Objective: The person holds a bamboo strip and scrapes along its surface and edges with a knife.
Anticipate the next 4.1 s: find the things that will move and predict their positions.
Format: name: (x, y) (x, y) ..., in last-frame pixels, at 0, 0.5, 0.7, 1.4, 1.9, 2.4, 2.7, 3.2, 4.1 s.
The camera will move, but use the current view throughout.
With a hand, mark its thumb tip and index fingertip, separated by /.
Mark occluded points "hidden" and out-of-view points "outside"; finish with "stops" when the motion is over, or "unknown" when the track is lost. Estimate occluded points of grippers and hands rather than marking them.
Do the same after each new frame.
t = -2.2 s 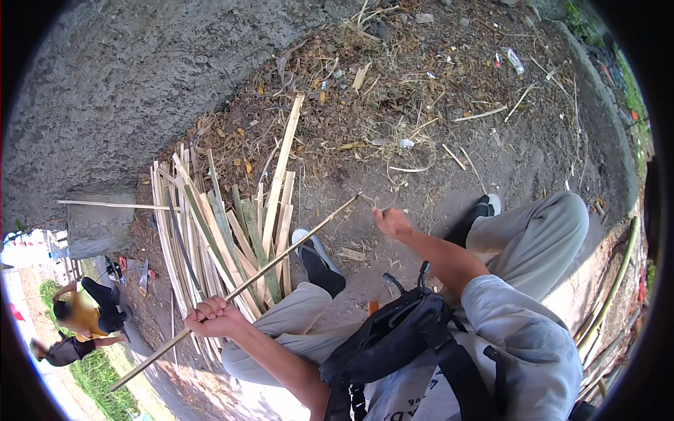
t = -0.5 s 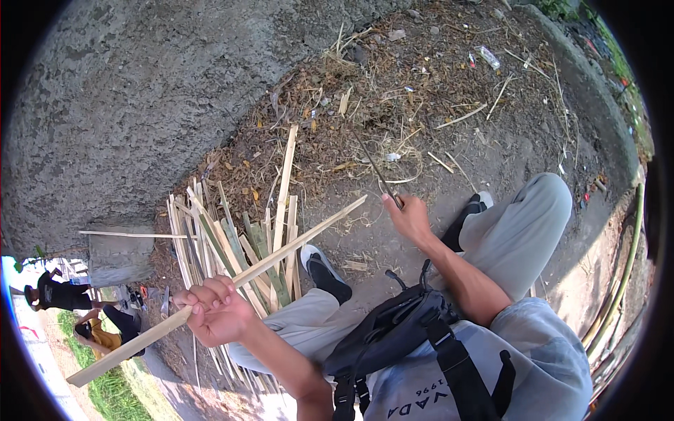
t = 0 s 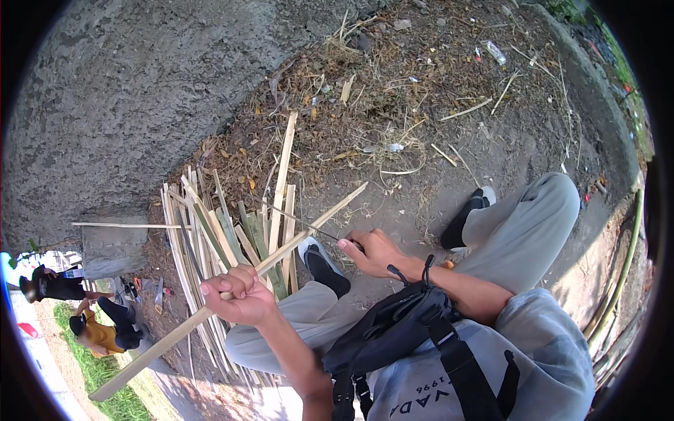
long bamboo strip: (256, 270) (275, 282) (272, 280) (264, 278) (269, 284) (263, 284) (263, 282) (257, 281) (255, 278)
knife: (314, 228) (313, 231) (332, 218) (338, 212) (339, 219) (316, 228) (345, 216) (338, 221) (350, 214)
left hand: (198, 285)/(226, 289) (219, 298)/(246, 315) (219, 296)/(243, 310) (207, 294)/(231, 311) (213, 300)/(238, 313) (206, 300)/(233, 317) (206, 299)/(232, 314) (201, 298)/(224, 314) (200, 294)/(221, 309)
right hand: (345, 238)/(356, 242) (346, 240)/(357, 249) (348, 229)/(359, 239) (350, 226)/(359, 236) (349, 224)/(359, 234) (346, 232)/(358, 240) (352, 221)/(362, 228) (349, 227)/(361, 235) (361, 222)/(371, 230)

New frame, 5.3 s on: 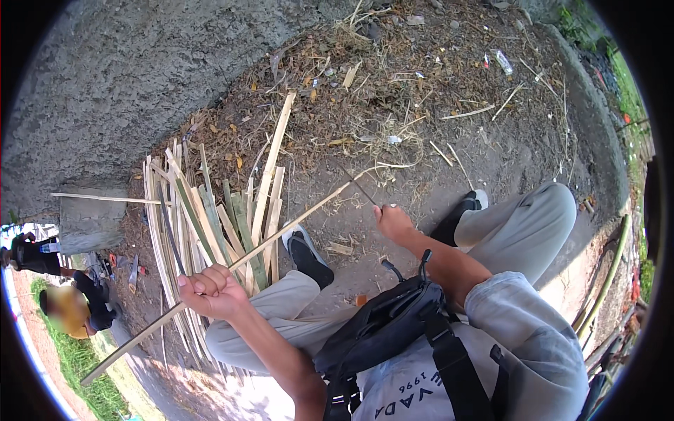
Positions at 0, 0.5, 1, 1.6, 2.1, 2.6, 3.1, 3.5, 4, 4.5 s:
long bamboo strip: (237, 264) (238, 264) (237, 264) (235, 264) (232, 265) (234, 279) (231, 278) stops
knife: (361, 191) (371, 194) (369, 197) (348, 200) (360, 200) (351, 207) (367, 198) stops
left hand: (176, 275)/(199, 293) (180, 272)/(202, 290) (179, 268)/(201, 287) (178, 271)/(199, 289) (175, 273)/(196, 289) (172, 299)/(190, 312) (170, 295)/(190, 308) (171, 290)/(190, 302) stops
right hand: (369, 207)/(378, 215) (379, 206)/(387, 214) (380, 210)/(389, 217) (369, 215)/(377, 222) (374, 215)/(382, 223) (368, 220)/(377, 226) (376, 214)/(384, 223) (378, 214)/(385, 224) (378, 214)/(382, 236) (377, 209)/(384, 223)

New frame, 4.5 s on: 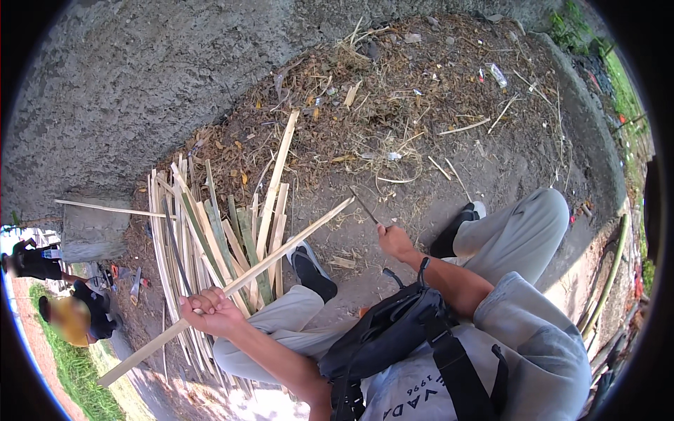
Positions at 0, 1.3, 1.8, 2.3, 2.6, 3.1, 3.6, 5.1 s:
left hand: (177, 297)/(197, 308) (178, 295)/(196, 306) (178, 297)/(199, 309) (177, 297)/(197, 308) (177, 297)/(198, 309) (177, 297)/(198, 309) (177, 297)/(198, 308) (172, 311)/(195, 322)

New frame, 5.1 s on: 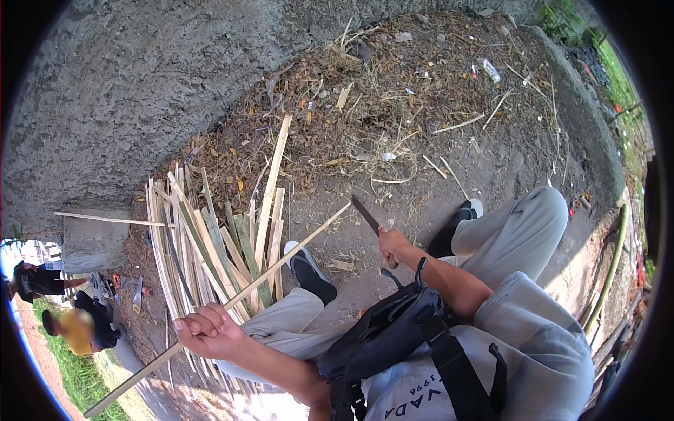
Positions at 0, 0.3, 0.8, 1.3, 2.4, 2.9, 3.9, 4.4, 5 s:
long bamboo strip: (233, 302) (229, 324) (230, 322) (241, 304) (253, 300) (253, 303) (215, 318) stops
knife: (370, 219) (371, 219) (370, 210) (359, 217) (360, 224) (364, 222) (339, 243) (398, 191) (351, 231)
left hand: (172, 320)/(195, 329) (162, 357)/(187, 363) (173, 350)/(195, 357) (195, 322)/(215, 332) (212, 321)/(230, 330) (214, 328)/(228, 336) (170, 383)/(187, 381) (169, 380)/(186, 378) (167, 374)/(189, 379)
right hand: (380, 224)/(381, 242) (381, 224)/(382, 241) (379, 222)/(384, 241) (375, 227)/(384, 249) (370, 226)/(378, 248) (377, 221)/(384, 241) (358, 240)/(374, 253) (395, 191)/(406, 203) (364, 237)/(378, 243)

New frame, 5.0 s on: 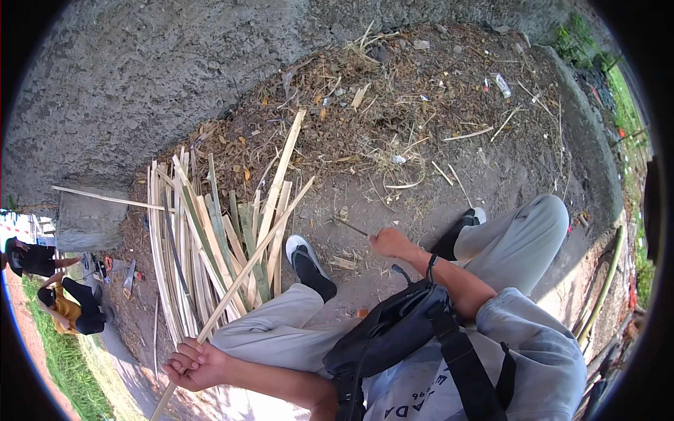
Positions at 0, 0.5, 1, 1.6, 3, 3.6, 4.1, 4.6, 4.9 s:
long bamboo strip: (219, 309) (220, 313) (234, 310) (255, 282) (257, 286) (251, 283) (248, 279) (240, 284) (246, 284)
knife: (356, 229) (435, 162) (362, 201) (349, 222) (345, 226) (337, 237) (351, 220) (349, 224) (312, 240)
left hand: (161, 363)/(184, 369) (163, 363)/(184, 364) (175, 335)/(199, 340) (189, 292)/(216, 310) (200, 302)/(222, 317) (190, 293)/(215, 311) (184, 289)/(209, 305) (179, 293)/(203, 307) (185, 294)/(210, 311)
right hand: (369, 236)/(382, 243) (438, 174)/(436, 197) (383, 212)/(389, 232) (355, 232)/(362, 241) (354, 233)/(362, 246) (358, 238)/(364, 251) (362, 234)/(369, 246) (359, 234)/(366, 245) (343, 246)/(351, 256)

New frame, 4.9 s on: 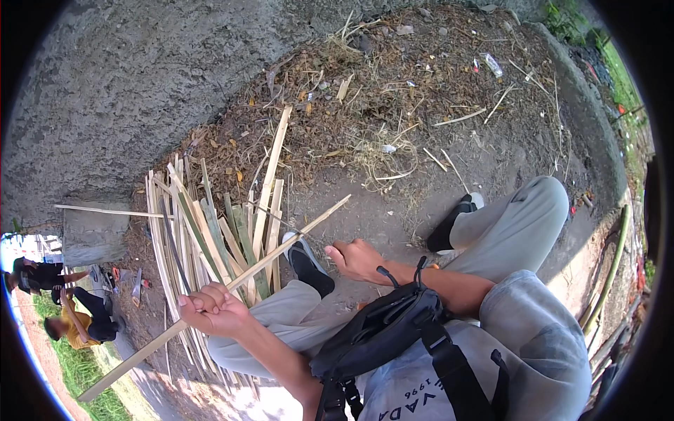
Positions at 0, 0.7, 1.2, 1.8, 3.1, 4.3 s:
long bamboo strip: (234, 284) (241, 279) (239, 282) (239, 282) (247, 280) (233, 284)
knife: (304, 236) (363, 213) (357, 211) (324, 229) (328, 213) (338, 218)
left hand: (176, 296)/(201, 312) (182, 291)/(207, 307) (176, 295)/(200, 306) (178, 296)/(203, 312) (190, 296)/(210, 309) (174, 297)/(198, 316)
right hand: (336, 240)/(346, 250) (369, 225)/(376, 236) (364, 224)/(372, 236) (340, 233)/(349, 246) (341, 223)/(348, 235) (347, 227)/(354, 234)

